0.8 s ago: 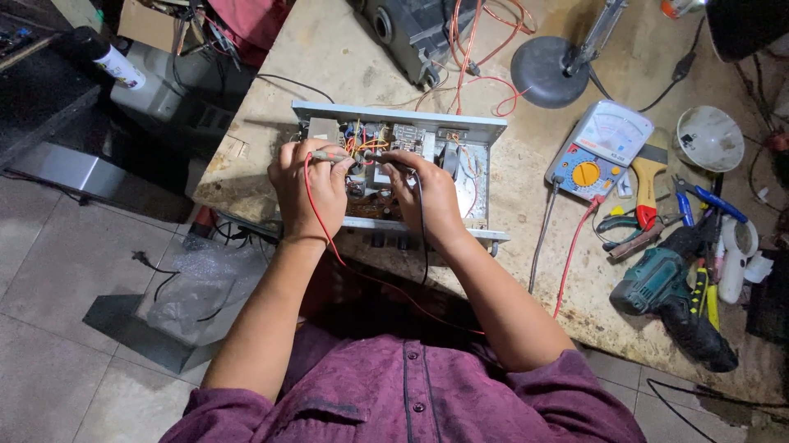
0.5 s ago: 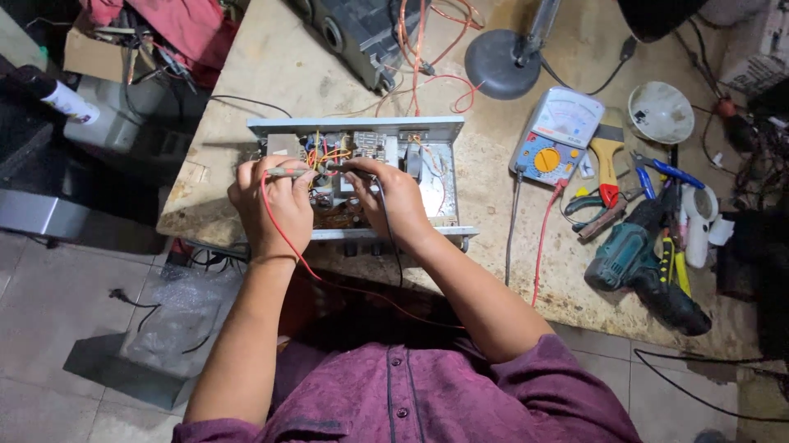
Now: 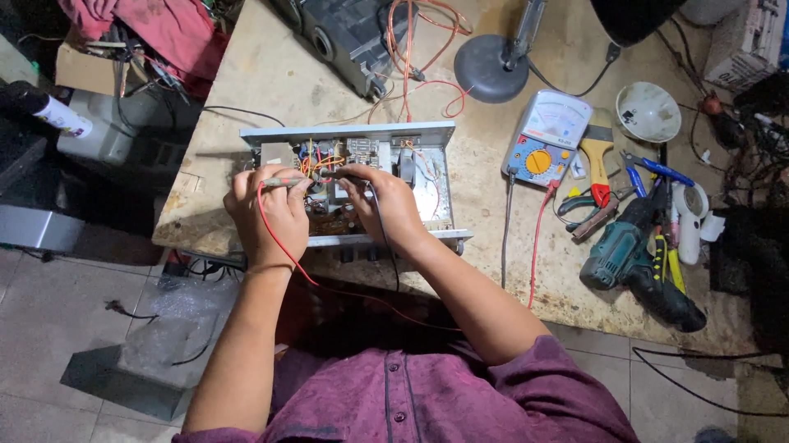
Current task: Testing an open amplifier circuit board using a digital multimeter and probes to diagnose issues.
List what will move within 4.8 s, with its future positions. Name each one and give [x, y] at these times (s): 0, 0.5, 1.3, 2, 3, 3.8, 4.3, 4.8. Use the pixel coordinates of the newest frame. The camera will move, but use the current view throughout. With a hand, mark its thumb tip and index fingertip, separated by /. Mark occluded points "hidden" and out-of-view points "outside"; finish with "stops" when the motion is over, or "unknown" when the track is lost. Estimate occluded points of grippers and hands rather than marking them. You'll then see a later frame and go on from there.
test probe with red lead: [280, 182] [275, 185] [282, 136] stops
left hand: [308, 181]/[300, 182] [299, 178]/[292, 174] [303, 142]/[296, 144] [304, 141]/[296, 144] [303, 142]/[293, 138] stops

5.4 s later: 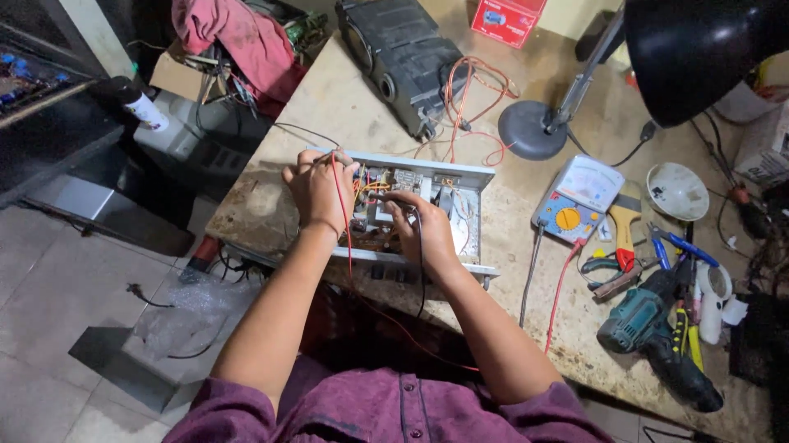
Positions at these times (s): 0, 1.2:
test probe with red lead: [343, 158] [331, 197]
left hand: [355, 164]/[348, 166] [352, 197]/[344, 197]

